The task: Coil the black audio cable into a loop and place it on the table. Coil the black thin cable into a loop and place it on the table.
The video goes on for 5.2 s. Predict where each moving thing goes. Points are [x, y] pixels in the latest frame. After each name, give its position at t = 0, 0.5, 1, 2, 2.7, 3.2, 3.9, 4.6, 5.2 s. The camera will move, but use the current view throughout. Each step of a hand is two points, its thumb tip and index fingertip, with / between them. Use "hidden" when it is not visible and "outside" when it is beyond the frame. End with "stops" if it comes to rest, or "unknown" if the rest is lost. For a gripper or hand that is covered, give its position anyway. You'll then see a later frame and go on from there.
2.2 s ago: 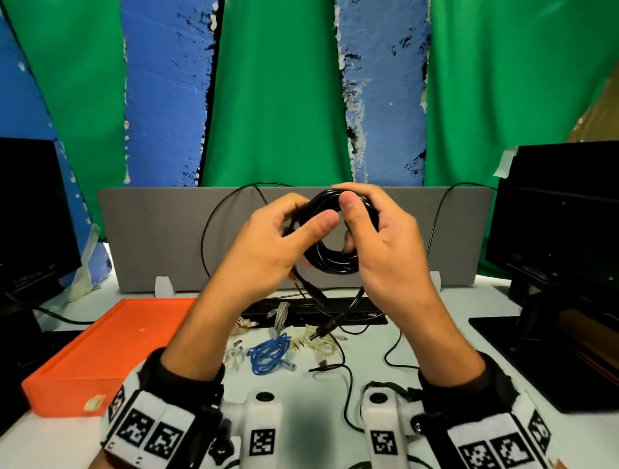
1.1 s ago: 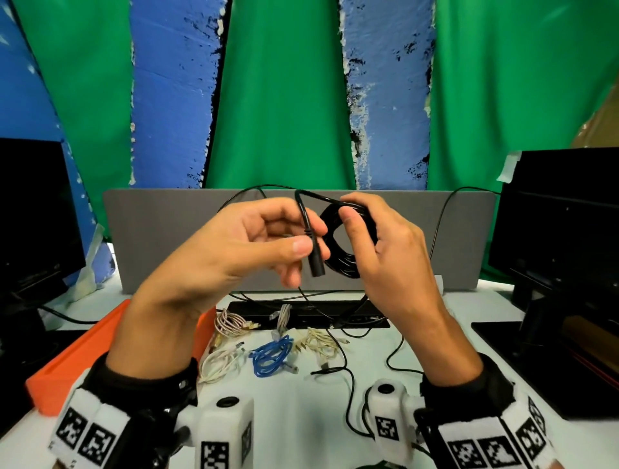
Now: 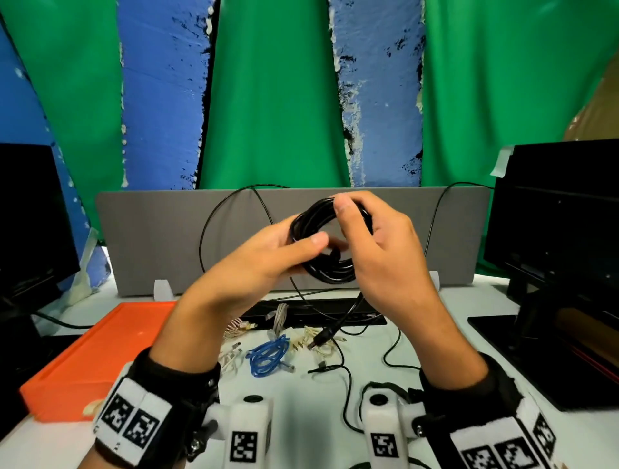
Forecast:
black audio cable: [331, 240] [339, 243] [326, 236] [317, 227] [282, 210] [335, 240] [365, 284] [340, 300] [335, 329]
thick black cable: [379, 389] [379, 389] [379, 389] [379, 389] [379, 389] [379, 389] [445, 455] [459, 465] [459, 465]
left hand: [328, 234]/[340, 229] [334, 232]/[337, 215] [299, 183]/[309, 211] [285, 183]/[289, 217] [240, 180]/[255, 182] [343, 244]/[330, 244] outside/[419, 443] [360, 374]/[360, 369] [319, 360]/[303, 350]
right hand: [342, 196]/[326, 206] [341, 199]/[330, 220] [339, 196]/[317, 211] [346, 193]/[312, 221] [334, 240]/[311, 236] [354, 243]/[331, 247] [379, 270]/[371, 284] [349, 285]/[351, 297] [338, 312]/[346, 326]

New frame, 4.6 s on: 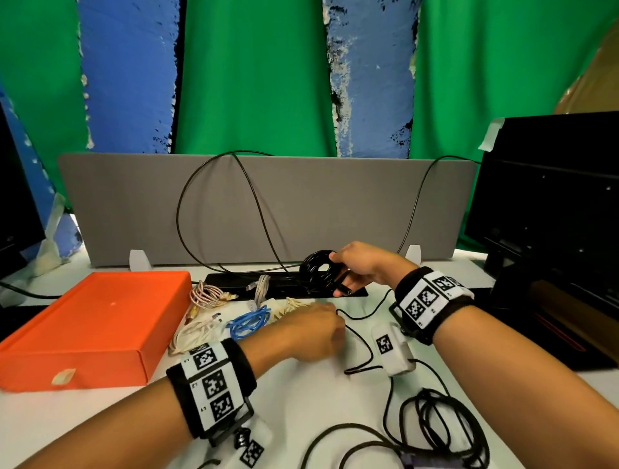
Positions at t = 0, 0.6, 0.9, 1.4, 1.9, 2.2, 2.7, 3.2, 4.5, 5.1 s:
black audio cable: [322, 272] [317, 300] [315, 305] [325, 303] [322, 302] [308, 302] stops
thin black cable: [366, 348] [366, 348] [366, 348] [357, 348] [355, 248] [343, 218] [367, 131] [332, 218] [286, 171] [227, 185]
left hand: [339, 343]/[340, 338] [300, 330]/[284, 320] [338, 361]/[331, 337] [315, 307]/[317, 281] [319, 306]/[314, 303] [299, 226]/[313, 219] [333, 204]/[341, 221] [306, 172]/[312, 207] [274, 177]/[278, 200] [230, 131]/[244, 111]
right hand: [332, 257]/[334, 268] [320, 284]/[328, 298] [323, 273]/[318, 271] [346, 341]/[364, 337] [348, 224]/[349, 230] [356, 166]/[363, 175] [438, 98]/[442, 108] [315, 167]/[312, 138] [326, 183]/[324, 191] [246, 238]/[232, 235]

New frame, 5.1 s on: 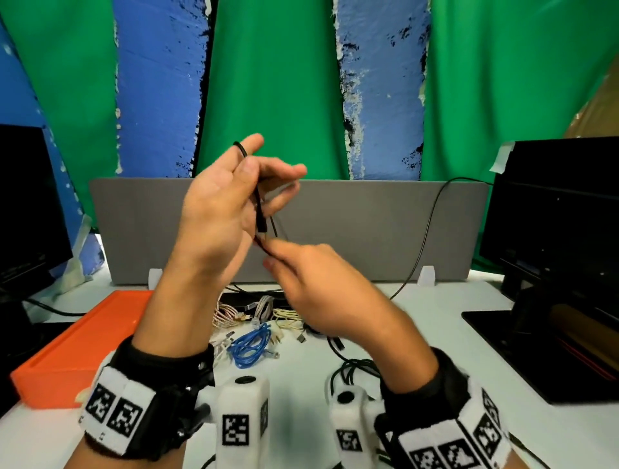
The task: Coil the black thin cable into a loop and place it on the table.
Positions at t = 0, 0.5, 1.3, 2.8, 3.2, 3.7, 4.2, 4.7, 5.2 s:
thin black cable: [259, 218] [303, 237] [297, 255] [329, 204] [271, 202] [309, 225] [300, 190] [283, 200] [288, 241]
left hand: [255, 163]/[268, 144] [299, 232]/[307, 274] [294, 185]/[309, 206] [301, 177]/[317, 198] [234, 155]/[255, 156] [305, 208]/[313, 237] [264, 156]/[284, 162] [313, 204]/[302, 220] [298, 181]/[292, 241]
right hand: [266, 261]/[252, 257] [305, 230]/[328, 236] [303, 261]/[295, 273] [350, 183]/[355, 187] [299, 244]/[290, 257] [324, 211]/[324, 229] [322, 199]/[320, 230] [318, 243]/[327, 267] [288, 218]/[289, 231]

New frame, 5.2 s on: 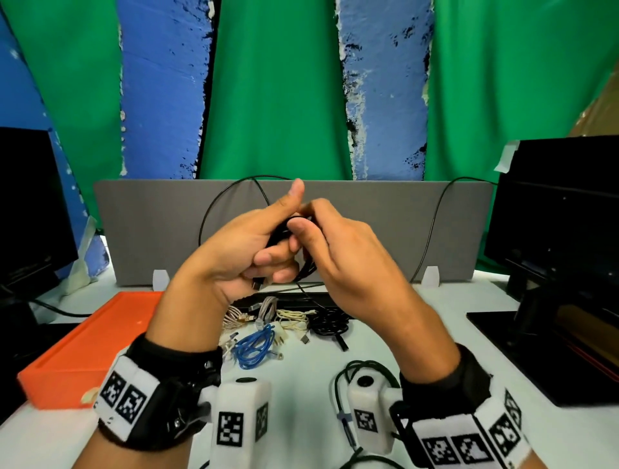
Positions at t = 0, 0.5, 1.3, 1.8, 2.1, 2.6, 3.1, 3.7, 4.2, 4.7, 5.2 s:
thin black cable: [292, 242] [325, 237] [322, 231] [323, 237] [318, 239] [317, 232] [315, 237] [330, 236] [310, 238] [316, 218] [316, 223]
left hand: [302, 182]/[296, 242] [322, 192]/[327, 211] [313, 193]/[305, 225] [304, 224]/[308, 217] [317, 226]/[316, 206] [317, 213]/[298, 233] [309, 218]/[302, 231] [334, 214]/[342, 210] [319, 198]/[307, 222] [303, 174]/[313, 198] [306, 180]/[316, 195]
right hand: [292, 219]/[293, 232] [326, 205]/[308, 205] [332, 209]/[336, 231] [335, 214]/[344, 228] [327, 214]/[334, 233] [327, 213]/[336, 232] [323, 222]/[337, 240] [334, 212]/[334, 239] [340, 239]/[316, 243] [324, 203]/[316, 197] [321, 220]/[304, 205]

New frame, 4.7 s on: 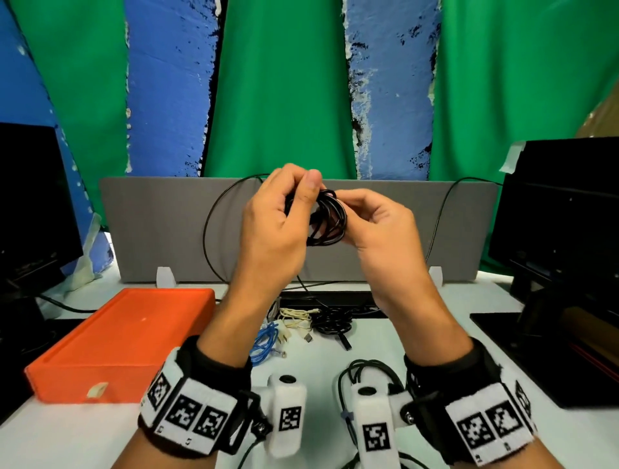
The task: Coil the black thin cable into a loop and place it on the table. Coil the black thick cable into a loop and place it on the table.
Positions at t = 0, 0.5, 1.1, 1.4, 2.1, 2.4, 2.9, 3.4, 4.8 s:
thin black cable: [323, 217] [315, 222] [304, 235] [305, 251] [306, 251] [306, 238] [330, 221] [329, 221] [375, 325]
thick black cable: [353, 385] [353, 385] [353, 385] [353, 385] [353, 385] [353, 385] [353, 385] [353, 385] [369, 402]
left hand: [311, 173]/[320, 196] [314, 178]/[323, 193] [313, 192]/[300, 217] [328, 212]/[308, 238] [309, 248]/[319, 254] [307, 246]/[324, 239] [317, 227]/[326, 217] [317, 208]/[320, 216] [359, 447]/[374, 408]
right hand: [330, 202]/[323, 196] [327, 219]/[311, 203] [307, 239]/[294, 223] [331, 249]/[304, 248] [318, 241]/[321, 252] [323, 230]/[330, 236] [334, 220]/[340, 227] [334, 223]/[327, 230] [385, 316]/[381, 312]

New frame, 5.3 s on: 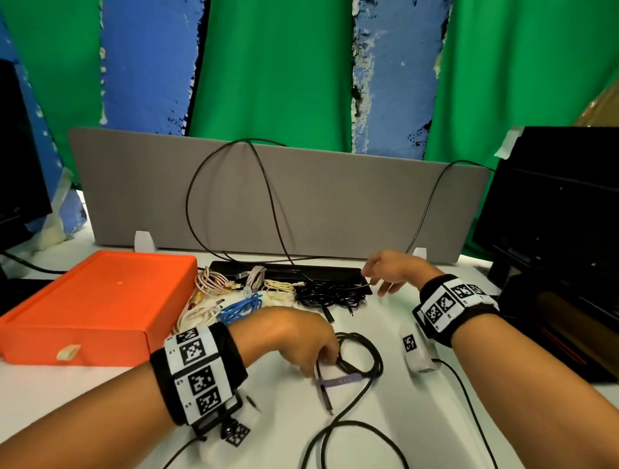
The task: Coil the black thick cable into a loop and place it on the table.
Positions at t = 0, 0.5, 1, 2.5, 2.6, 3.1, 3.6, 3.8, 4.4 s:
thick black cable: [348, 372] [315, 315] [364, 225] [354, 134] [353, 128] [343, 138] [329, 173] [335, 146] [343, 142]
left hand: [314, 372]/[332, 361] [341, 225]/[345, 229] [326, 187]/[335, 202] [290, 172]/[292, 191] [285, 168]/[296, 185] [270, 144]/[262, 171] [317, 161]/[308, 190] [271, 145]/[264, 181] [294, 145]/[300, 176]
right hand: [364, 268]/[364, 273] [349, 243]/[330, 239] [362, 177]/[350, 197] [442, 130]/[431, 137] [448, 138]/[438, 132] [417, 136]/[397, 150] [313, 173]/[307, 179] [394, 152]/[385, 167] [373, 147]/[368, 162]

